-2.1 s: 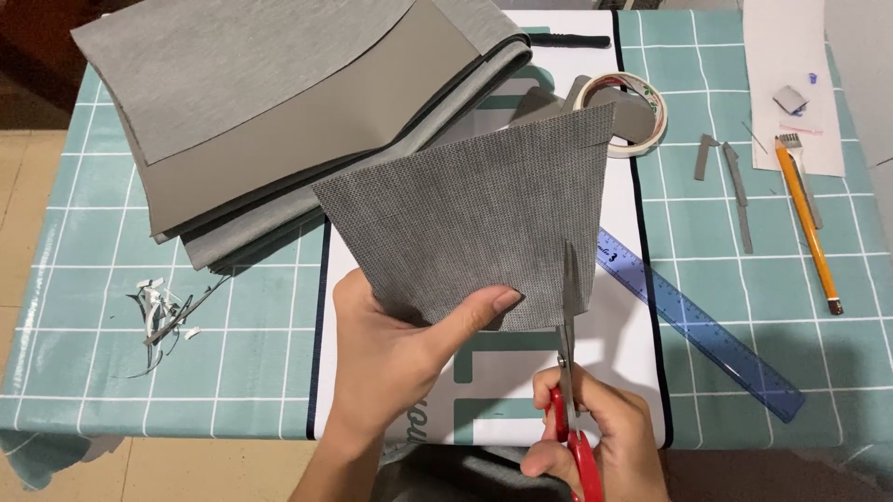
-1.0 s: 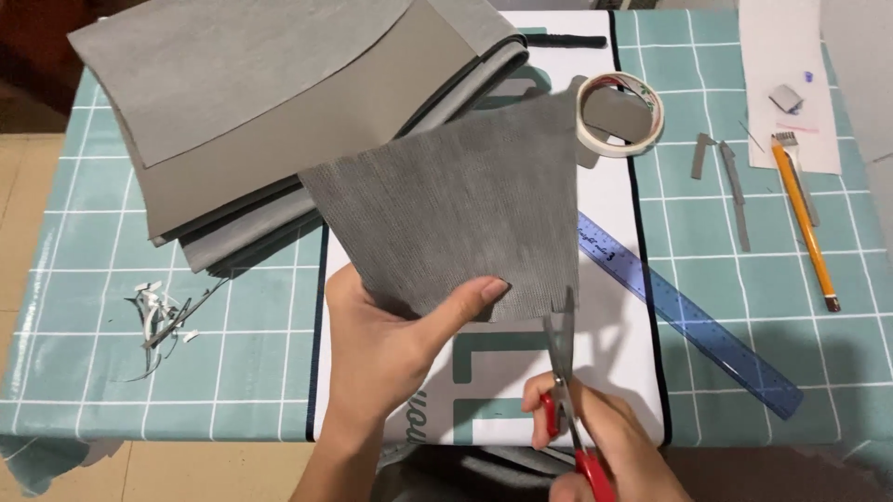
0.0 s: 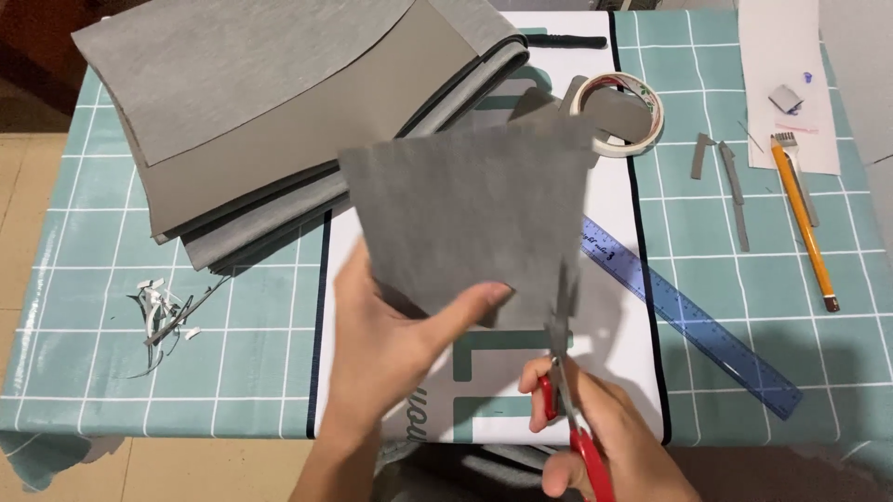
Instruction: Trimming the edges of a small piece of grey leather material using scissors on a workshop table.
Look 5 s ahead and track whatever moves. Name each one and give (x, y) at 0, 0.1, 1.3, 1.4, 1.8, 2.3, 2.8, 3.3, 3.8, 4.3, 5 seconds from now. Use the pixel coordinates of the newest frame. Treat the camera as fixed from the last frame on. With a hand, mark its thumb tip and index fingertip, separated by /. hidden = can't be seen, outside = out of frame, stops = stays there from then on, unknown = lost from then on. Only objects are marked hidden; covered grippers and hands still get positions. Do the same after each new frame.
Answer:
small grey leather square: (469, 223) (464, 221) (523, 244) (551, 299) (532, 362) (531, 239) (472, 194) (494, 218) (489, 214) (480, 210) (479, 208)
red-handled scissors: (558, 363) (555, 372) (738, 273) (803, 246) (679, 237) (738, 235) (593, 375) (580, 348) (576, 347) (576, 351) (576, 357)
left hand: (506, 293)/(454, 244) (496, 282)/(436, 198) (489, 276)/(479, 257) (514, 311)/(514, 283) (529, 331)/(526, 268) (535, 293)/(531, 288) (486, 260)/(475, 279) (504, 287)/(495, 313) (520, 300)/(493, 319) (515, 301)/(478, 323) (518, 301)/(495, 312)
right hand: (539, 419)/(521, 395) (538, 439)/(516, 397) (698, 323)/(659, 304) (726, 299)/(685, 271) (585, 321)/(610, 272) (592, 297)/(643, 251) (579, 480)/(560, 394) (567, 477)/(546, 366) (556, 480)/(544, 368) (556, 477)/(544, 377) (533, 464)/(552, 388)

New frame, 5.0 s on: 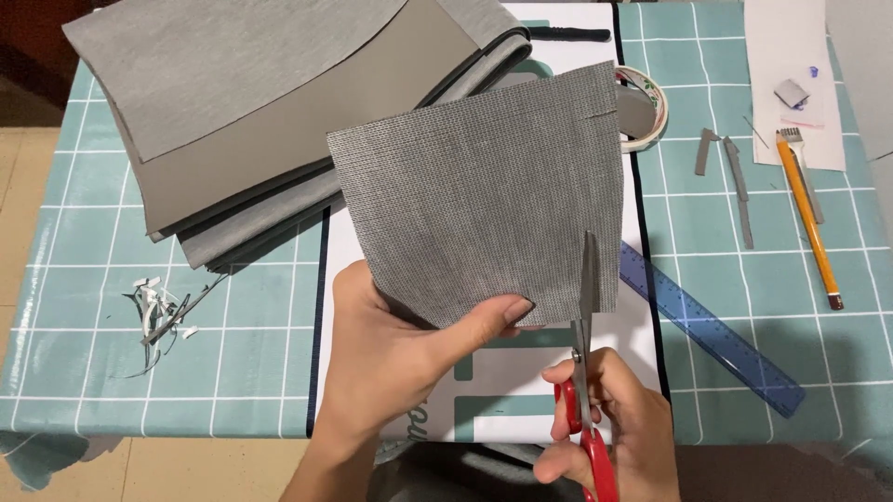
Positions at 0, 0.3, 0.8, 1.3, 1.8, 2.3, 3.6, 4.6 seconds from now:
small grey leather square: (483, 206) (484, 206) (478, 206) (462, 194) (486, 241) (494, 247) (508, 263) (511, 287)
red-handled scissors: (580, 357) (580, 357) (578, 358) (633, 376) (650, 248) (636, 232) stops
left hand: (523, 301)/(499, 313) (524, 303)/(501, 317) (524, 305)/(502, 314) (490, 267)/(459, 222) (466, 234)/(425, 202) (505, 219)/(500, 192) (481, 206)/(486, 205) (492, 234)/(491, 228)
right hand: (536, 464)/(554, 386) (537, 463)/(553, 386) (540, 476)/(550, 390) (603, 445)/(617, 375) (683, 321)/(704, 257) (587, 219)/(572, 194) (517, 212)/(511, 205) (508, 225)/(508, 223)

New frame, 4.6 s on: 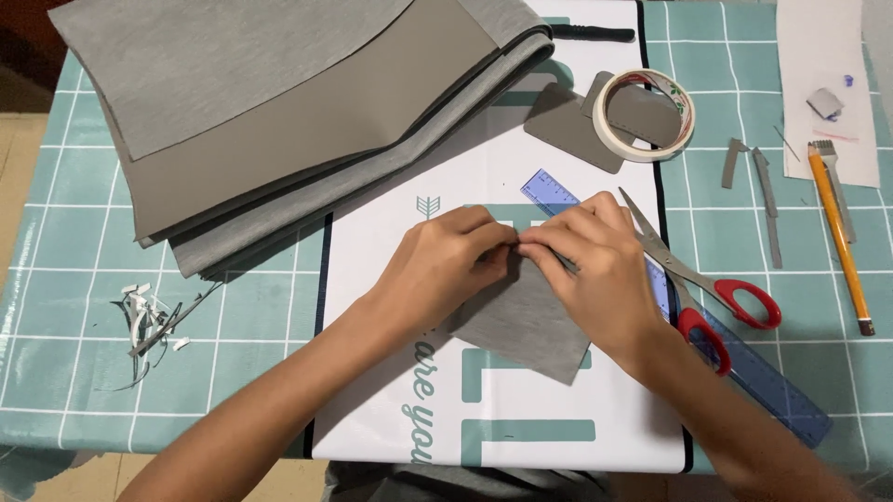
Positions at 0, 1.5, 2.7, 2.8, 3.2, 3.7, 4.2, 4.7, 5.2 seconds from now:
small grey leather square: (525, 307) (543, 313) (521, 322) (512, 322) (523, 292) (584, 201) (517, 183) (514, 263) (505, 278)
left hand: (505, 250)/(504, 243) (512, 242)/(523, 228) (502, 261)/(503, 253) (502, 257)/(502, 251) (493, 241)/(505, 209) (491, 227)/(497, 233) (497, 218)/(486, 200) (496, 222)/(497, 202) (493, 225)/(507, 209)
right hand: (522, 240)/(522, 238) (536, 234)/(527, 234) (516, 257)/(513, 254) (515, 257)/(510, 248) (537, 239)/(534, 223) (624, 203)/(589, 248) (610, 213)/(640, 138) (563, 235)/(566, 208) (555, 233)/(549, 220)

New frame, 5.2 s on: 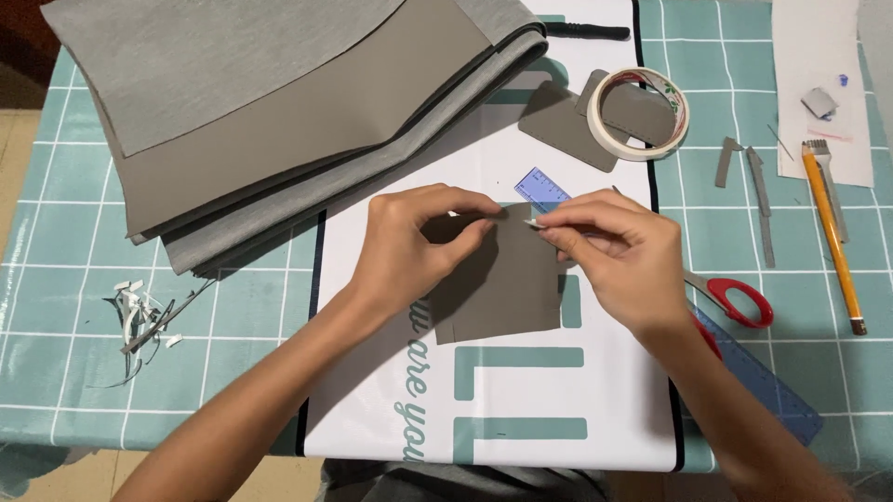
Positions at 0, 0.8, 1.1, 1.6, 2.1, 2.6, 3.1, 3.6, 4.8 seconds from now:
small grey leather square: (500, 276) (500, 300) (495, 300) (500, 295) (501, 311) (489, 305) (493, 313) (494, 305) (499, 297)
left hand: (487, 223)/(501, 207) (497, 258)/(514, 239) (496, 257)/(510, 262) (512, 243)/(520, 242) (495, 255)/(510, 245) (503, 252)/(510, 243) (504, 261)/(514, 229) (497, 253)/(506, 249) (519, 259)/(522, 268)
right hand: (550, 232)/(544, 218) (540, 248)/(530, 223) (542, 245)/(530, 240) (538, 248)/(539, 228) (533, 250)/(527, 250) (541, 248)/(529, 237) (533, 261)/(528, 256) (541, 255)/(528, 253) (539, 280)/(532, 241)

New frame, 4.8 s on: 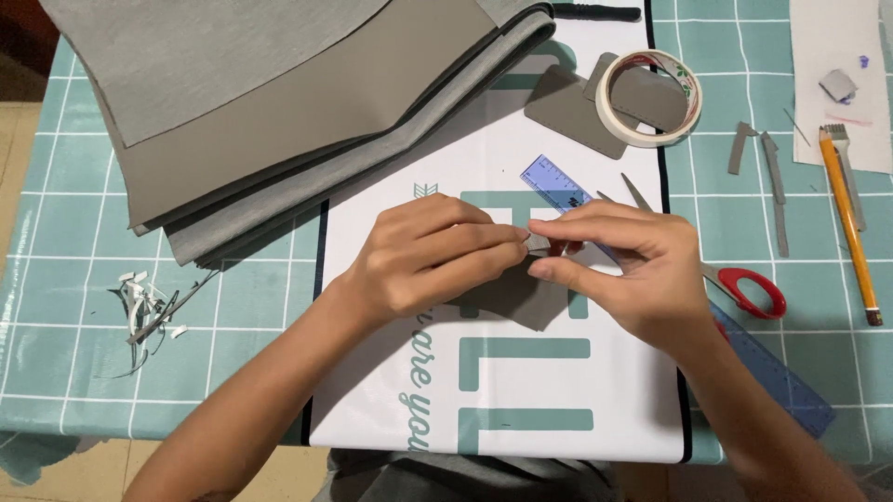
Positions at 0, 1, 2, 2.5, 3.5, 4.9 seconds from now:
small grey leather square: (502, 286) (505, 290) (502, 290) (506, 295) (522, 303) (513, 285)
left hand: (523, 247)/(526, 256) (533, 248)/(531, 234) (532, 251)/(541, 238) (505, 236)/(518, 230) (515, 244)/(511, 240) (525, 232)/(522, 228)
right hand: (543, 269)/(537, 228) (548, 248)/(543, 232) (549, 253)/(552, 238) (556, 227)/(543, 207) (542, 240)/(540, 240) (551, 247)/(538, 214)

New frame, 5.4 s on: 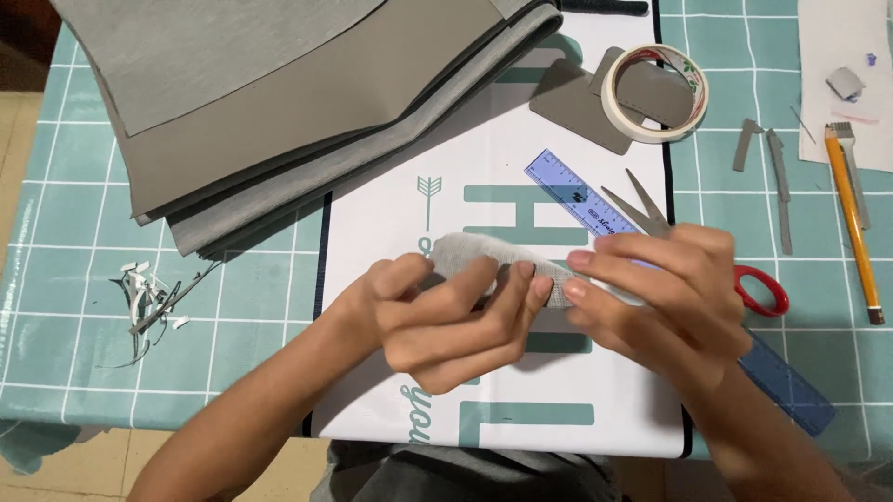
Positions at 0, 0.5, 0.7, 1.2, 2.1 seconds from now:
small grey leather square: (516, 272) (543, 305) (509, 300) (506, 294) (507, 291)
left hand: (548, 285)/(517, 296) (540, 236)/(545, 235) (512, 235)/(511, 243) (511, 235)/(513, 228) (515, 232)/(515, 226)
right hand: (571, 294)/(573, 294) (559, 236)/(568, 241) (543, 232)/(543, 231) (536, 235)/(535, 223) (542, 232)/(540, 229)

